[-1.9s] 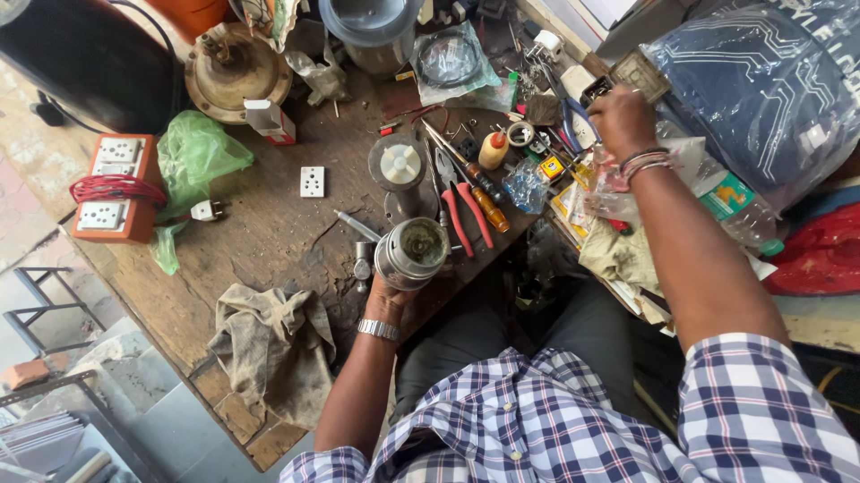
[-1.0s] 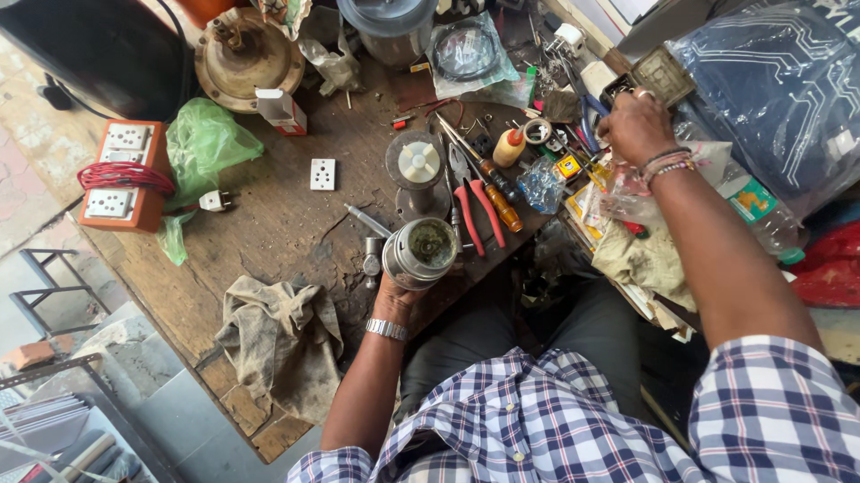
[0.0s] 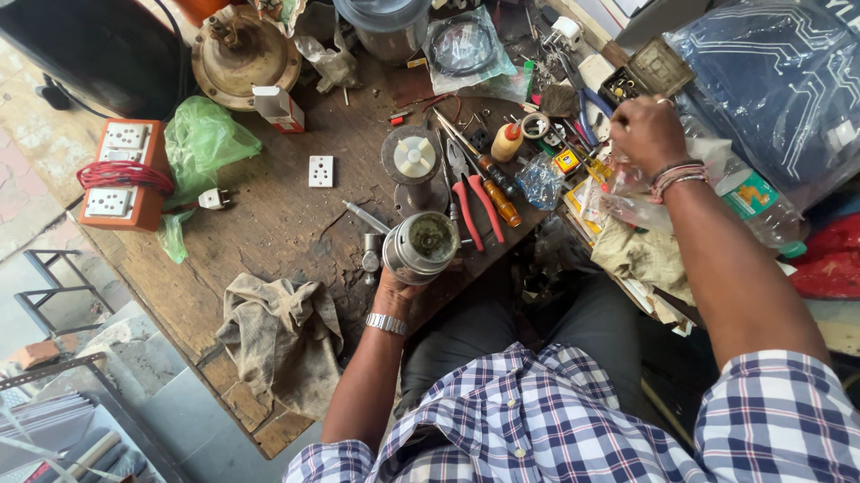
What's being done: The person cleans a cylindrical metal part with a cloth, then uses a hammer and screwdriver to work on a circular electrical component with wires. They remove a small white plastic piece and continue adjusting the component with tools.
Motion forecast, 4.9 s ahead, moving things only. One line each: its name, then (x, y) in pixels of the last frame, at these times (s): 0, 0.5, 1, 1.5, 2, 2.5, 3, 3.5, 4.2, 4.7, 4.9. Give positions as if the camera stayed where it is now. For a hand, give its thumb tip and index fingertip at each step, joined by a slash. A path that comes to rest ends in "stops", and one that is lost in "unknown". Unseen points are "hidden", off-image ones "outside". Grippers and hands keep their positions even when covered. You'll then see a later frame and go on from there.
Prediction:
steel mixer jar: (419, 247) (431, 250) (433, 253) (433, 255) (415, 266) (413, 268) (414, 269) (420, 267) stops
white plastic coupler: (414, 156) (414, 156) (414, 156) (414, 156) (406, 202) hidden hidden hidden hidden (447, 256) hidden
left hand: (409, 228)/(431, 221) (426, 232)/(444, 220) (431, 236)/(450, 223) (432, 238)/(450, 221) (408, 248)/(426, 231) (409, 253)/(428, 238) (414, 249)/(436, 237) (424, 252)/(441, 236) stops
right hand: (611, 123)/(617, 124) (453, 249)/(447, 238) (459, 250)/(449, 242) (465, 200)/(462, 185) (406, 229)/(408, 219) (424, 279)/(433, 257) (450, 280)/(431, 280) (448, 275)/(432, 254) (464, 275)/(446, 282) (529, 289)/(519, 270) (444, 264)/(457, 240)

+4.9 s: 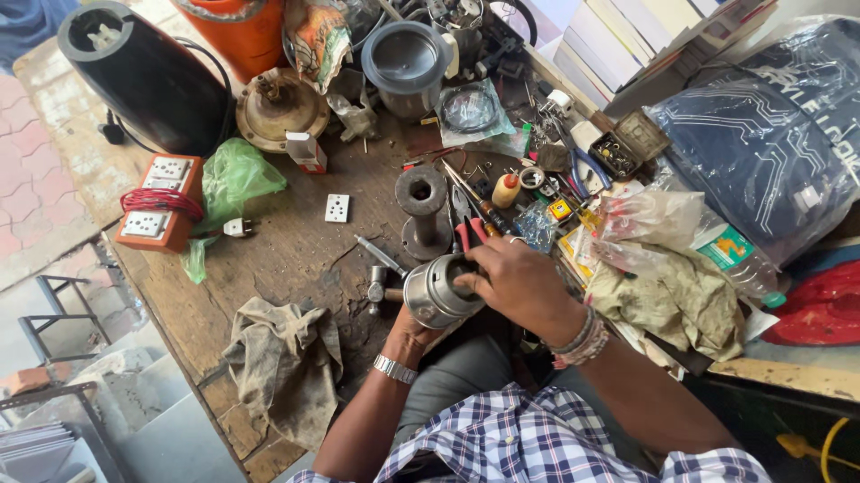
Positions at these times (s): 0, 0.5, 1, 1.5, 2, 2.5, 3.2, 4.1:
left hand: (440, 273)/(456, 262) (442, 275)/(458, 263) (441, 273)/(458, 263) (440, 273)/(455, 260) (446, 273)/(460, 260) (437, 271)/(451, 258) (434, 268)/(451, 259) (432, 276)/(438, 261)
right hand: (461, 280)/(474, 259) (461, 295)/(456, 278) (469, 281)/(453, 271) (471, 286)/(472, 270) (487, 284)/(469, 290) (493, 261)/(475, 248) (471, 285)/(463, 267) (468, 299)/(458, 269)

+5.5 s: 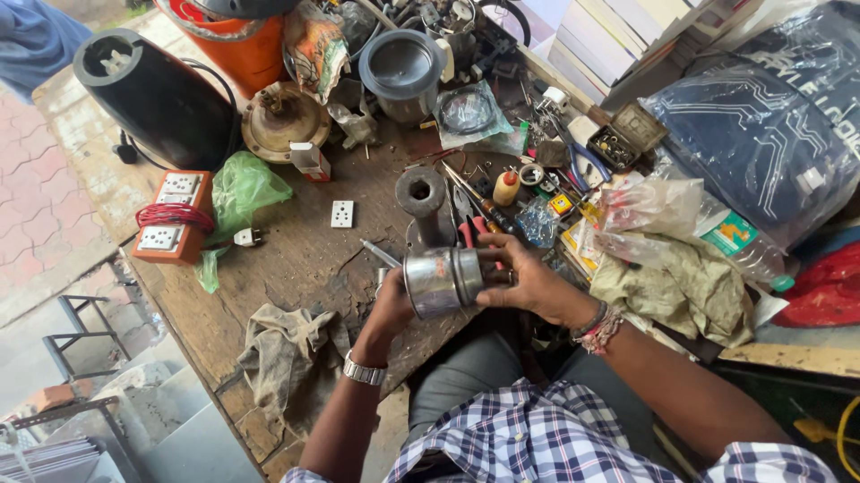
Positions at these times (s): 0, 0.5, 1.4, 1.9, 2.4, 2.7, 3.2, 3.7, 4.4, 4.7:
steel mixer jar: (442, 282) (426, 286) (437, 268) (405, 277) (63, 209) (56, 196) (88, 186) (119, 177) stops
wooden-handled hammer: (383, 295) (383, 295) (383, 295) (383, 295) (383, 295) (383, 295) (383, 295) (383, 295) (382, 277) (382, 288)
left hand: (443, 290)/(443, 265) (421, 293)/(420, 278) (432, 276)/(433, 262) (390, 313)/(374, 287) (91, 218)/(76, 223) (88, 206)/(82, 211) (100, 149)/(16, 133) (333, 276)/(292, 250) (339, 302)/(302, 282) (333, 304)/(297, 284)
right hand: (488, 292)/(480, 245) (476, 287)/(473, 293) (467, 294)/(456, 240) (445, 266)/(417, 260) (427, 353)/(417, 330) (473, 356)/(464, 341) (475, 355)/(468, 335) (447, 312)/(443, 291) (401, 300)/(399, 281) (401, 272)/(393, 260)

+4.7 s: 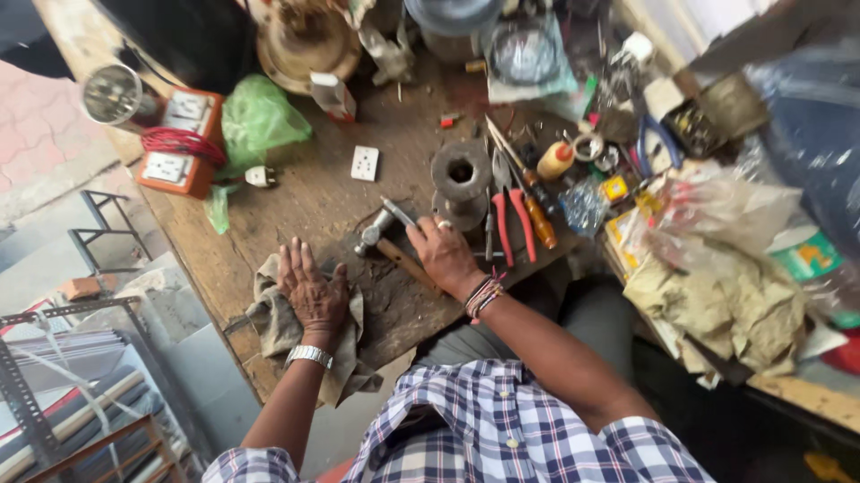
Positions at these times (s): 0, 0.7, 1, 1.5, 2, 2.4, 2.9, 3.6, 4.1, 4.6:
wooden-handled hammer: (395, 252) (395, 252) (395, 252) (395, 252) (395, 252) (395, 252) (395, 252) (395, 252) (390, 240) (498, 173)
steel punch rod: (400, 215) (453, 236) (576, 189) (597, 132) (597, 132) hidden hidden hidden hidden hidden
red-handled pliers: (511, 207) (511, 207) (511, 207) (511, 207) (515, 190) (524, 145) (520, 137) (527, 140) stops
orange-handled screwdriver: (539, 221) (539, 221) (539, 221) (539, 221) (537, 188) hidden hidden (567, 153) stops
black-handled screwdriver: (537, 189) (537, 189) (537, 189) (537, 189) (553, 173) (567, 133) (564, 129) stops
flanged metal pipe stand: (461, 186) (461, 186) (461, 186) (461, 186) (461, 186) (461, 186) (461, 186) (496, 78) (483, 65) (483, 65)
steel T-handle socket wrench: (488, 239) (488, 239) (488, 239) (488, 239) (501, 241) (508, 203) (512, 155) stops
small blue plastic packet: (583, 208) (583, 208) (583, 208) (592, 197) (600, 186) (606, 150) stops
left hand: (344, 264)/(306, 240) (344, 263)/(305, 240) (346, 259)/(307, 236) (346, 263)/(307, 240) (348, 263)/(309, 240) (350, 266)/(315, 239) (350, 265)/(317, 237) (355, 262)/(319, 233) (351, 258)/(315, 230) (351, 251)/(312, 222)
right hand: (419, 241)/(411, 227) (475, 245)/(469, 233) (600, 217)/(595, 205) (563, 184)/(566, 175) (512, 224)/(505, 188) (521, 185)/(517, 147) (512, 182)/(506, 142) (472, 113)/(487, 95) (424, 271)/(402, 242) (517, 204)/(501, 181)

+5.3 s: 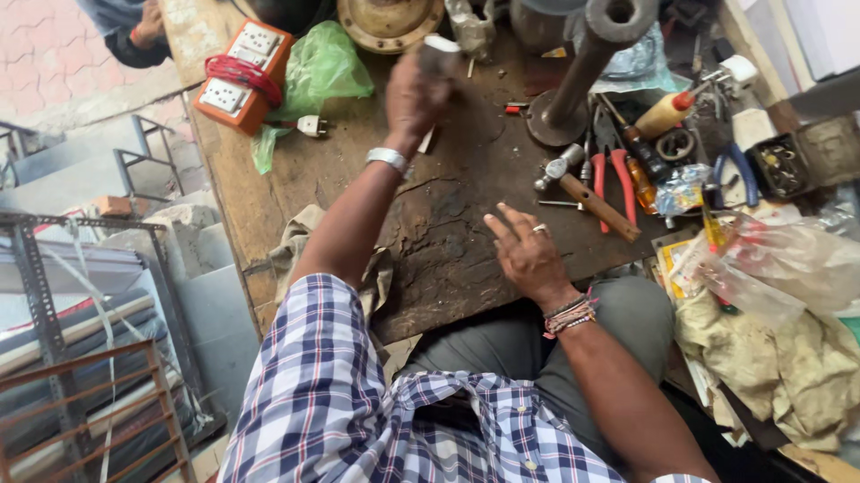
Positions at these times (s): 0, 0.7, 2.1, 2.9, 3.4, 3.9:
small red and white carton: (438, 58) (514, 65) stops
round cream fan motor: (390, 17) outside (483, 217) (482, 215) (474, 217) (447, 170)
left hand: (446, 76)/(420, 35) (393, 13)/(399, 18) (422, 182)/(405, 188) (442, 148)/(431, 130) (427, 201)/(426, 200) (446, 125)/(449, 113)
right hand: (498, 242)/(487, 215) (502, 232)/(499, 203) (553, 215)/(563, 193) (544, 218)/(552, 201) (513, 246)/(518, 225) (518, 232)/(519, 215)

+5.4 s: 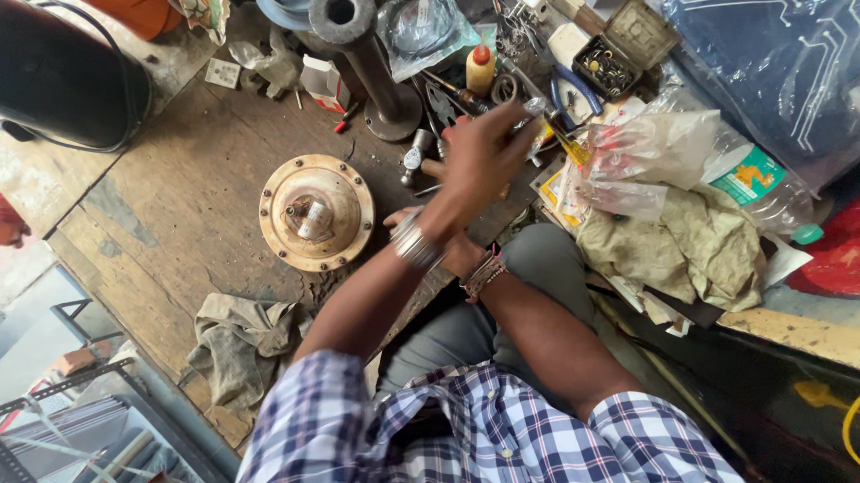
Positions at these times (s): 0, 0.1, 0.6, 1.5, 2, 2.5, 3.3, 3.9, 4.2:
wooden-handled hammer: (430, 166) (430, 166) (432, 185) (412, 201) stops
black-handled screwdriver: (470, 99) (470, 99) (470, 99) (470, 99) (470, 99) (470, 99) (483, 108) (436, 167) (411, 204)
round cream fan motor: (316, 213) (316, 213) (320, 223) (341, 228) (342, 228) (344, 223) stops
left hand: (524, 131)/(525, 119) (420, 172)/(418, 152) (265, 233)/(268, 231) (295, 243)/(294, 245) (292, 245)/(289, 223) (293, 238)/(289, 221) (301, 240)/(285, 218) stops
right hand: (396, 236)/(387, 220) (396, 228)/(391, 215) (453, 202)/(446, 179) (389, 248)/(402, 243) (387, 277)/(399, 274) (400, 249)/(406, 244) (496, 132)/(497, 109) (439, 185)/(429, 164) (397, 223)/(381, 190)

